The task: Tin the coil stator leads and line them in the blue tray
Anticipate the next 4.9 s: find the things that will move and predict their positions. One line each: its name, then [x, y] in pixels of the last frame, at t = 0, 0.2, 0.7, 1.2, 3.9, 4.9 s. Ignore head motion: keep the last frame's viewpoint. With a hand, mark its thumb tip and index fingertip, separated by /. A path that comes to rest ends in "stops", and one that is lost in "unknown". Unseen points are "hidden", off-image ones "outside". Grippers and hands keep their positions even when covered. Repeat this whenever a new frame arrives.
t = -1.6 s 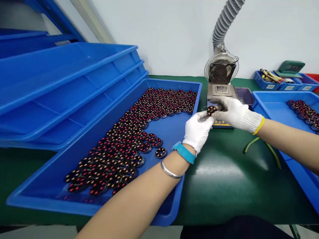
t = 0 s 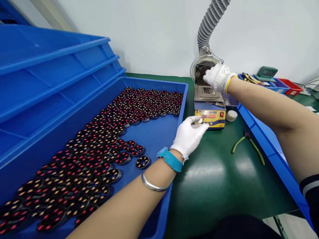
round black coil stator: [206, 72] [204, 75] [216, 71] [219, 77] hidden hidden
round black coil stator: [143, 163] [143, 163] [143, 163] [143, 163] hidden [210, 131]
left hand: [209, 125]/[202, 118] [210, 126]/[204, 120] [211, 127]/[206, 121] [213, 129]/[208, 123] [158, 172]/[158, 152] [217, 136]/[208, 124]
right hand: [207, 82]/[210, 83] [201, 87]/[207, 85] [215, 76]/[215, 72] [214, 81]/[213, 80] [236, 171]/[227, 164] [215, 120]/[213, 135]

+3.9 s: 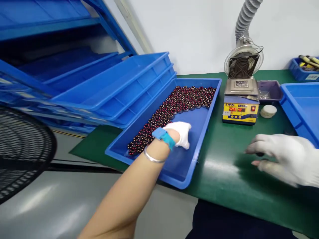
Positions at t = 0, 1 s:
left hand: [189, 147]/[190, 133] [240, 127]/[232, 115]
right hand: [255, 164]/[246, 156] [239, 111]/[236, 126]

